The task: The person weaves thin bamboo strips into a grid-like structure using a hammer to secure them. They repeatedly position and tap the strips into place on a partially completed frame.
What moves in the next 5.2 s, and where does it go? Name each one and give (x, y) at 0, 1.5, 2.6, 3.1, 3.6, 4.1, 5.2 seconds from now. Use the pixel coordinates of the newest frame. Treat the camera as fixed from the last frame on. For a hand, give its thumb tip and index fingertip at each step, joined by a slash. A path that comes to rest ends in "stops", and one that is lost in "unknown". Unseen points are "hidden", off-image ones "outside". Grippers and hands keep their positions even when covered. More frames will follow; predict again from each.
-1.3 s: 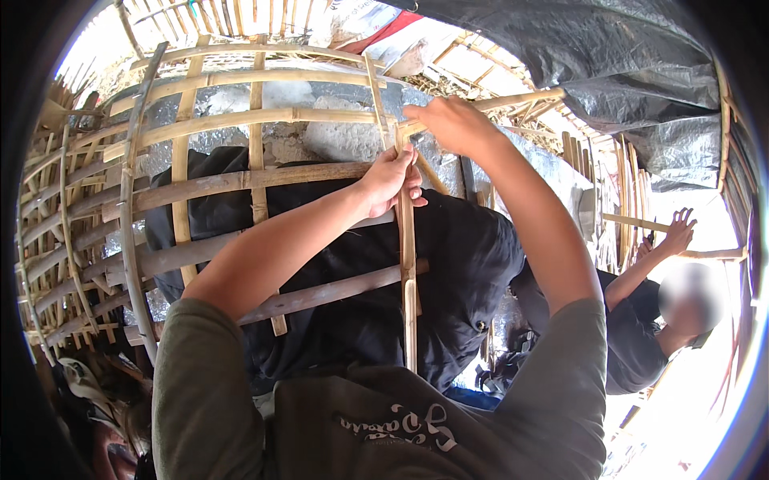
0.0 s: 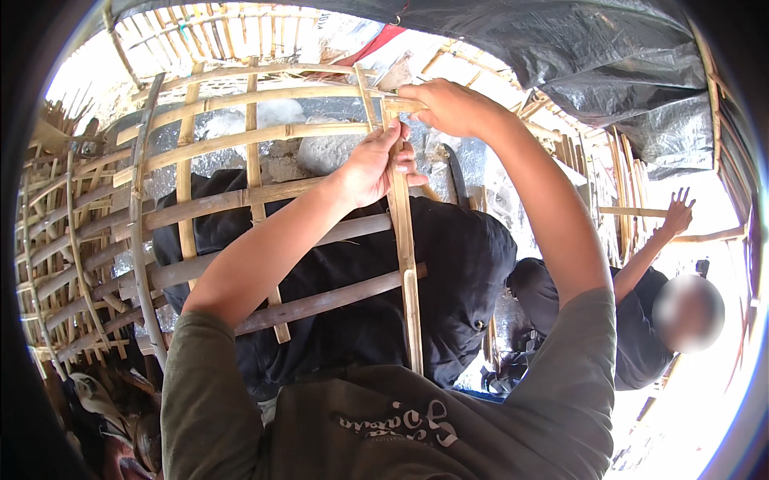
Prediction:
long split bamboo strip: (404, 238) (385, 225) (397, 228) (395, 227) (401, 233) (398, 230) (395, 231)
flat tan bamboo strip: (481, 120) (510, 105) (548, 94) (537, 136) (556, 105) (530, 137) (497, 155)
left hand: (397, 119)/(409, 137) (384, 100)/(392, 125) (406, 100)/(411, 128) (404, 101)/(411, 129) (413, 111)/(418, 139) (411, 110)/(415, 137) (403, 113)/(408, 139)
right hand: (418, 119)/(402, 96) (407, 100)/(416, 85) (425, 97)/(437, 83) (422, 100)/(441, 99) (435, 108)/(450, 91) (427, 106)/(443, 98) (416, 113)/(430, 110)

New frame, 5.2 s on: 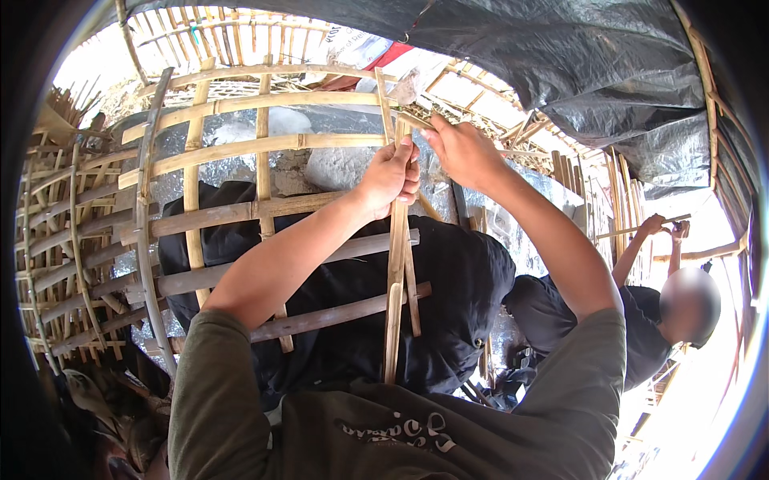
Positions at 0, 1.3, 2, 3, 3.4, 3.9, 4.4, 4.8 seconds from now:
long split bamboo strip: (398, 250) (397, 250) (396, 250) (383, 257) stops
flat tan bamboo strip: (499, 178) (492, 219) (477, 235) (530, 295) (521, 300) (515, 296) (529, 284) (541, 278)
left hand: (410, 134)/(413, 160) (411, 141)/(413, 165) (409, 136)/(413, 159) (393, 141)/(397, 161) (391, 143)/(396, 161) (393, 144)/(397, 162) (400, 147)/(397, 163) (404, 151)/(399, 163)
right hand: (422, 134)/(435, 132) (426, 130)/(434, 158) (459, 164)/(458, 184) (543, 230)/(525, 241) (538, 236)/(513, 245) (534, 236)/(521, 257) (538, 242)/(534, 229) (542, 233)/(546, 221)

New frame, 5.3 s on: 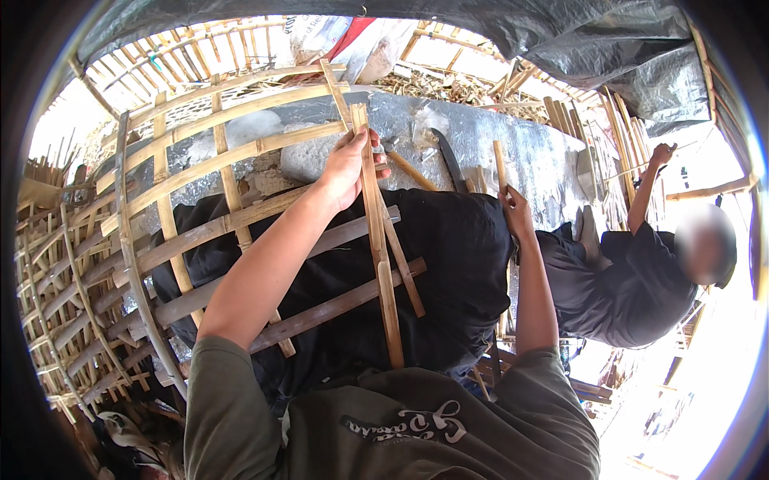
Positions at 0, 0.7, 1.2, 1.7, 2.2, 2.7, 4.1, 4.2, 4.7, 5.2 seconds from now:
long split bamboo strip: (379, 238) (376, 235) (378, 230) (383, 241) (385, 236) (363, 256) (327, 265) (328, 266) (336, 269) (348, 267)
flat tan bamboo strip: (506, 222) (504, 323) (504, 323) (504, 323) hidden hidden hidden hidden hidden hidden
bundle of dark bamboo strips: (577, 386) (577, 386) (577, 386) (577, 386) (577, 386) (577, 386) (577, 386) (577, 386) (577, 386) (537, 364)
left hand: (364, 127)/(375, 138) (352, 117)/(381, 131) (349, 109)/(375, 126) (356, 109)/(363, 124) (357, 110)/(361, 122) (347, 108)/(354, 120) (329, 115)/(330, 123) (330, 114)/(331, 122) (336, 116)/(336, 125) (339, 118)/(342, 125)
right hand: (499, 195)/(504, 188) (484, 207)/(481, 202) (528, 189)/(532, 185) (383, 307)/(394, 291) (381, 290)/(386, 282) (580, 200)/(557, 205) (507, 436)/(508, 431) (511, 434)/(511, 429) (520, 410)/(521, 399) (481, 399)/(513, 351)

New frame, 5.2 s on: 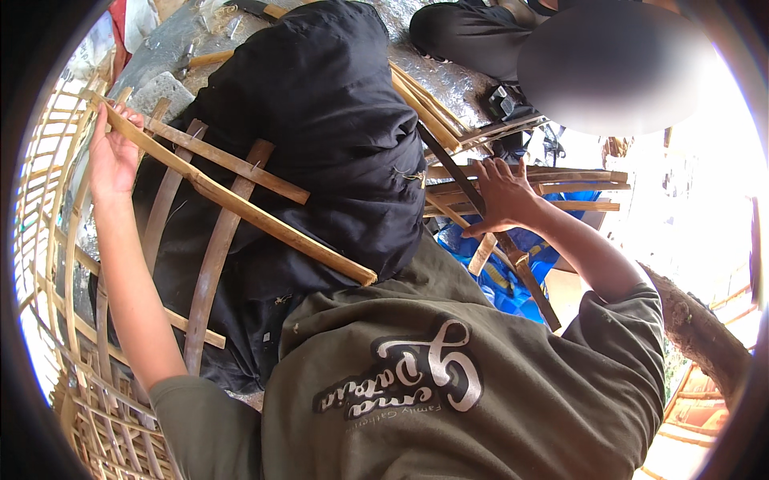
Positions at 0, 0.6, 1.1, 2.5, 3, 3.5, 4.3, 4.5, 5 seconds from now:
long split bamboo strip: (228, 199) (230, 193) (236, 185) (248, 162) (239, 164) (236, 170) (229, 176) (233, 174) (239, 167)
bundle of dark bamboo strips: (499, 190) (504, 194) (532, 190) (683, 169) (459, 38) (400, 73) (438, 102) stops
pale bamboo strip: (483, 252) (483, 252) (483, 252) (483, 252) (483, 252) (483, 252) (483, 252) (483, 252) (489, 193)
right hand: (470, 237)/(480, 160) (478, 225)/(484, 177) (512, 203)/(520, 180) (662, 151)/(664, 147) (438, 43)/(446, 20) (367, 80)/(364, 45) (485, 136)/(496, 146) (493, 202)/(480, 185) (480, 215)/(469, 199)

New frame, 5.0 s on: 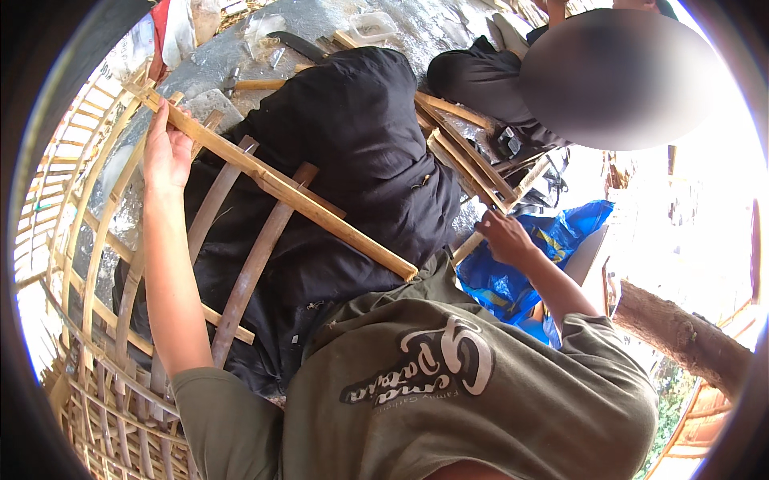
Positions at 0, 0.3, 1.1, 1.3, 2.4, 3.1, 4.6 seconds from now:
long split bamboo strip: (279, 186) (279, 185) (281, 185) (277, 185) (273, 178) (250, 176) (137, 311)
pale bamboo strip: (499, 216) (491, 226) (551, 184) (534, 105) (423, 100) stops
bamboo lattice panel: (130, 252) (130, 252) (130, 252) (130, 252) (130, 252) (144, 261) (144, 259)
left hand: (162, 103)/(171, 104) (164, 102)/(172, 100) (165, 101)/(172, 100) (162, 106)/(166, 106) (167, 107)/(180, 111) (150, 120)/(167, 113) (72, 163)/(83, 157)
right hand: (489, 244)/(480, 229) (475, 248)/(464, 235) (543, 200)/(545, 188) (522, 102)/(535, 125) (328, 177)/(335, 159) (220, 124)/(232, 114) (227, 163)/(223, 118)

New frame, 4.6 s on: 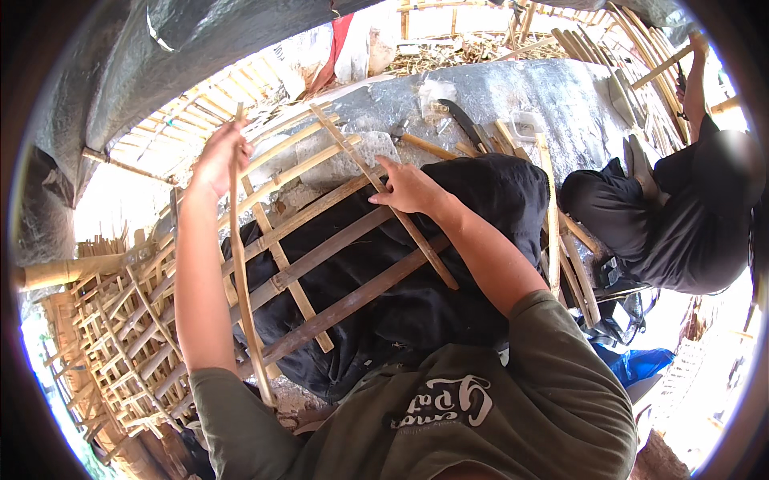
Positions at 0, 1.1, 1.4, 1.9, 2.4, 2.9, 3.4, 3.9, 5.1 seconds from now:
long split bamboo strip: (240, 270) (289, 267) (287, 266) (291, 267) hidden hidden hidden hidden hidden
wooden-handled hammer: (427, 146) (422, 144) (422, 142) (423, 139) (420, 125) (421, 92) (422, 108) (398, 139) (394, 156)
left hand: (237, 125)/(247, 126) (303, 176)/(289, 168) (300, 179)/(290, 174) (302, 174)/(291, 175) (304, 171)/(293, 172) (306, 171)/(294, 168) (309, 169)/(295, 167) (308, 171)/(295, 167) (314, 166)/(298, 164)
right hand: (374, 201)/(382, 160) (431, 148)/(433, 139) (427, 144)/(428, 136) (426, 145)/(426, 134) (412, 125)/(420, 124) (413, 73)/(409, 85) (415, 75)/(407, 85) (371, 116)/(370, 128) (369, 124)/(369, 138)

